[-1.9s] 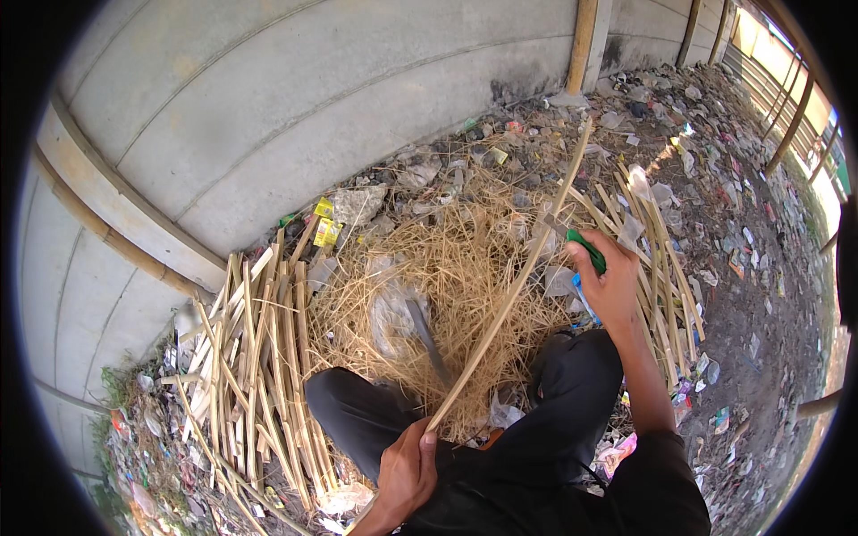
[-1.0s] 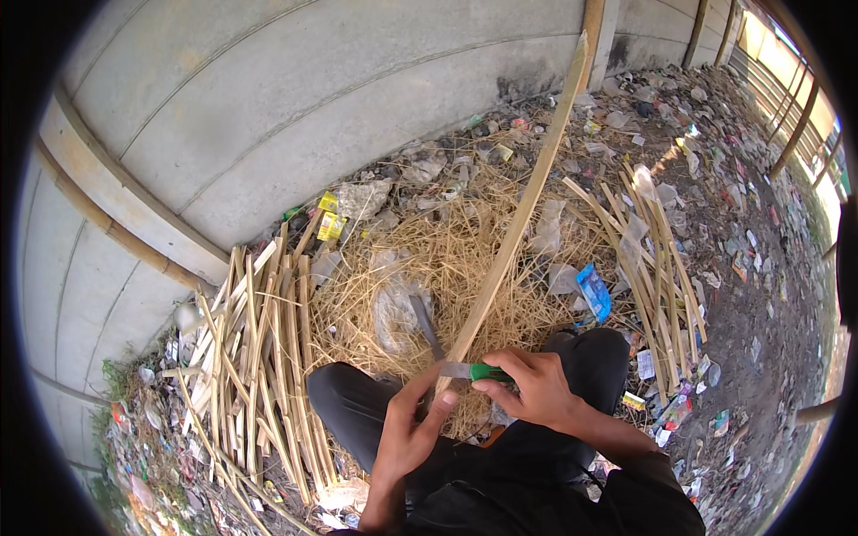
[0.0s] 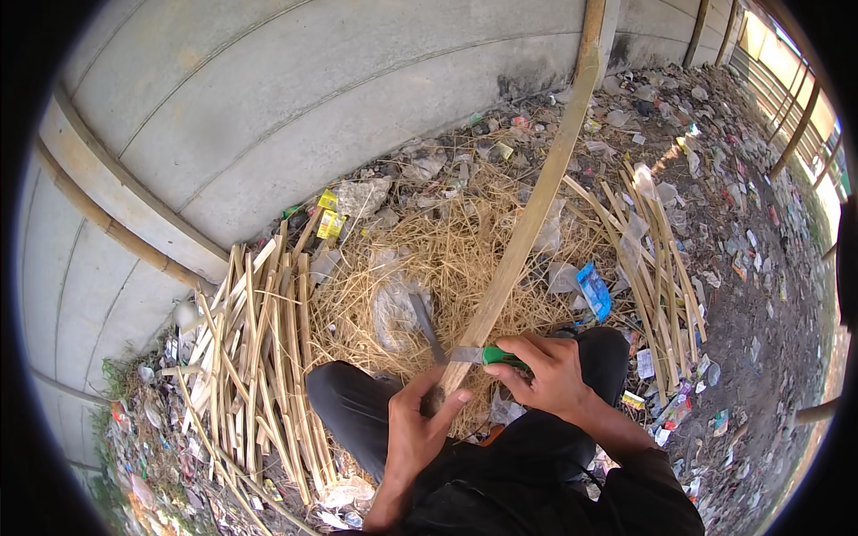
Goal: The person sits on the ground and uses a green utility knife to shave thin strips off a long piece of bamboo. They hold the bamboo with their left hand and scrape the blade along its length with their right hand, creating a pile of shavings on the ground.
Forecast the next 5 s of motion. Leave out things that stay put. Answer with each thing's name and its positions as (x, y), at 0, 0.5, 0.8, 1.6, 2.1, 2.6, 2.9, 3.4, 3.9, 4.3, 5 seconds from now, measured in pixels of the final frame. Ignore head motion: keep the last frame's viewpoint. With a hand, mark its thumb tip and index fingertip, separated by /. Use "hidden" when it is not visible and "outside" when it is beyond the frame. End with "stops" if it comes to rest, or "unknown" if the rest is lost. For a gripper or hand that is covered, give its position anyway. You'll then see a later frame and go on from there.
long pointed bamboo strip: (523, 241) (518, 270) (513, 296) (473, 274) (513, 230) (528, 230) (528, 238) (523, 315) (513, 246) (519, 230) (531, 226)
green utility knife: (493, 355) (544, 306) (568, 274) (587, 249) (474, 371) (480, 369) (490, 360) (613, 211) (488, 368) (474, 380) (484, 374)
left hand: (469, 392)/(451, 371) (458, 406)/(448, 392) (449, 426)/(442, 415) (413, 417)/(429, 423) (451, 381)/(459, 378) (456, 383)/(463, 392) (452, 389)/(466, 394) (434, 439)/(447, 451) (465, 412)/(459, 404) (487, 395)/(465, 383) (488, 406)/(461, 383)
right hand: (485, 369)/(498, 347) (526, 320)/(540, 301) (557, 281)/(568, 265) (573, 256)/(580, 245) (470, 385)/(482, 362) (477, 377)/(487, 354) (485, 370)/(497, 348) (604, 220)/(606, 220) (484, 379)/(495, 357) (475, 392)/(481, 368) (479, 384)/(491, 363)

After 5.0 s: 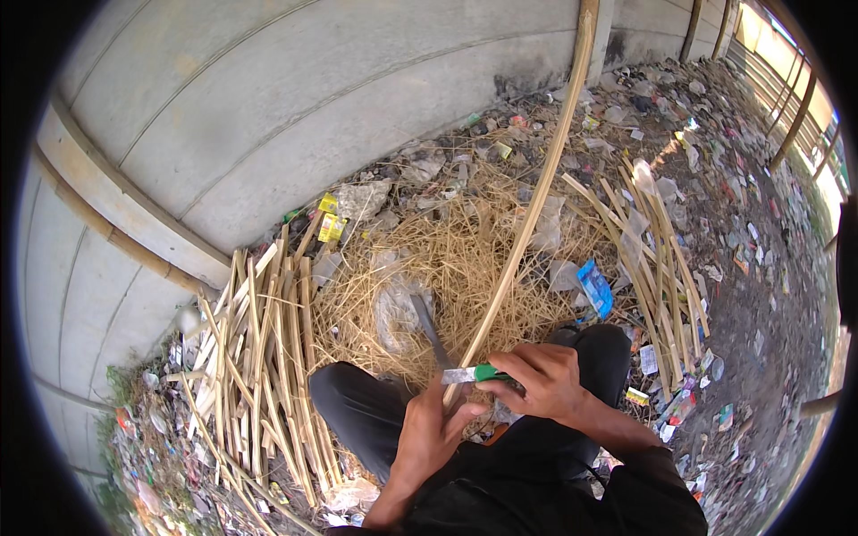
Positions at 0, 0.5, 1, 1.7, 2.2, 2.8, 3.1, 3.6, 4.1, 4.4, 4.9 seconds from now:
long pointed bamboo strip: (528, 225) (531, 292) (526, 285) (524, 293) (513, 307) (504, 312) (494, 298) (522, 295) (500, 297) (492, 283) (522, 265)
green utility knife: (484, 373) (581, 261) (566, 272) (556, 276) (634, 198) (574, 231) (547, 241) (632, 142) (614, 175) (552, 225) (509, 339)
left hand: (489, 404)/(462, 382) (484, 426)/(462, 421) (446, 419)/(446, 430) (444, 423)/(442, 435) (427, 436)/(436, 455) (419, 420)/(449, 416) (437, 377)/(488, 395) (445, 390)/(474, 425) (435, 391)/(458, 420) (444, 378)/(456, 401) (473, 370)/(469, 380)
right hand: (479, 383)/(491, 361) (567, 271)/(578, 260) (556, 283)/(569, 264) (545, 292)/(557, 271) (632, 201)/(624, 200) (541, 246)/(534, 261) (520, 253)/(518, 272) (612, 133)/(591, 130) (604, 164)/(606, 155) (545, 245)/(548, 231) (503, 353)/(513, 330)

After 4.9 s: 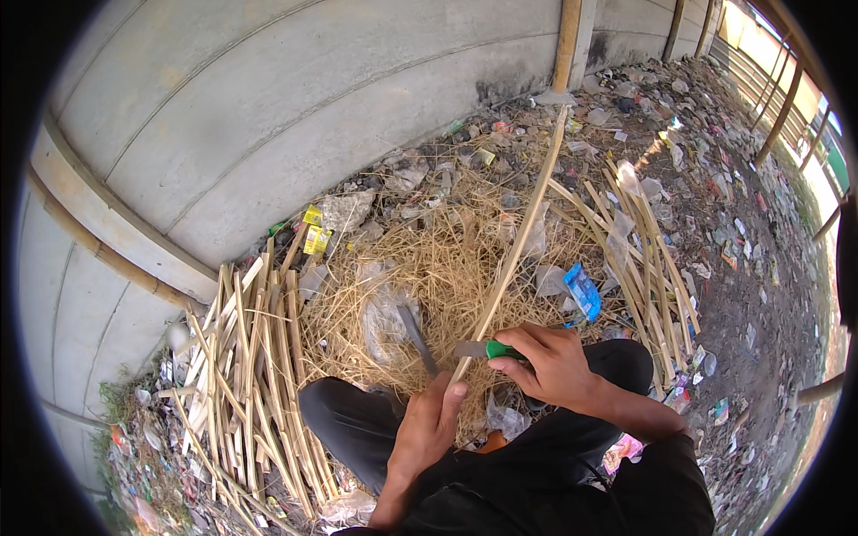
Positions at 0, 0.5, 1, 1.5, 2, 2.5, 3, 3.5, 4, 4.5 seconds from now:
long pointed bamboo strip: (505, 275) (507, 274) (504, 300) (501, 336) (495, 287) (511, 282) (509, 297) (470, 321) (495, 312) (494, 315)
green utility knife: (495, 350) (500, 347) (533, 305) (611, 189) (503, 345) (503, 346) (520, 323) (605, 208) (521, 292) (529, 271)
left hand: (460, 381)/(457, 391) (463, 384)/(455, 392) (456, 402)/(449, 406) (442, 439)/(437, 448) (445, 397)/(451, 412) (456, 394)/(462, 416) (451, 407)/(457, 430) (417, 431)/(431, 455) (438, 419)/(443, 441) (439, 420)/(444, 443)
right hand: (489, 364)/(499, 341) (493, 362)/(506, 339) (516, 324)/(532, 304) (596, 196)/(602, 192) (501, 354)/(510, 333) (496, 359)/(508, 338) (515, 328)/(528, 309) (590, 208)/(596, 201) (514, 306)/(524, 285) (522, 283)/(531, 264)

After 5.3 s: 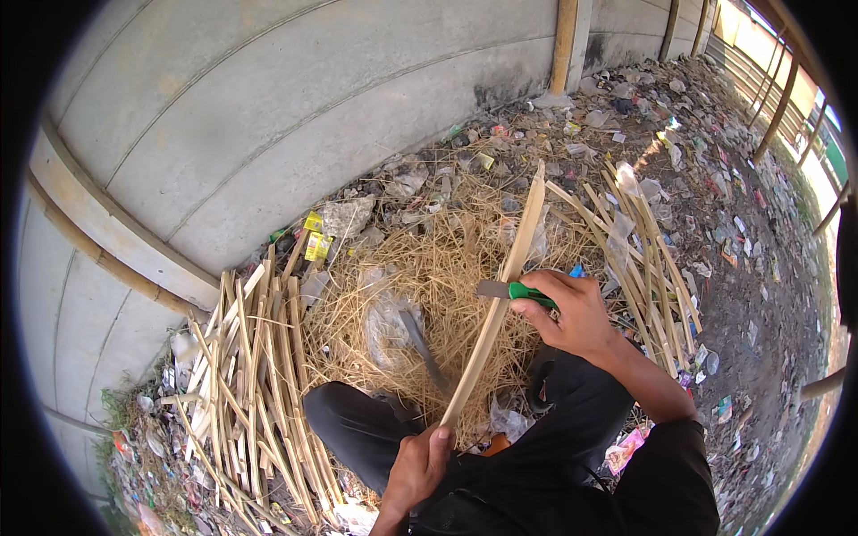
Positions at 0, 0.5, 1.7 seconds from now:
long pointed bamboo strip: (493, 319) (489, 323) (468, 341)
green utility knife: (519, 291) (523, 277) (540, 238)
left hand: (442, 425)/(449, 447) (440, 427)/(448, 448) (444, 370)/(481, 364)
right hand: (514, 307)/(522, 286) (517, 289)/(526, 270) (503, 256)/(496, 258)

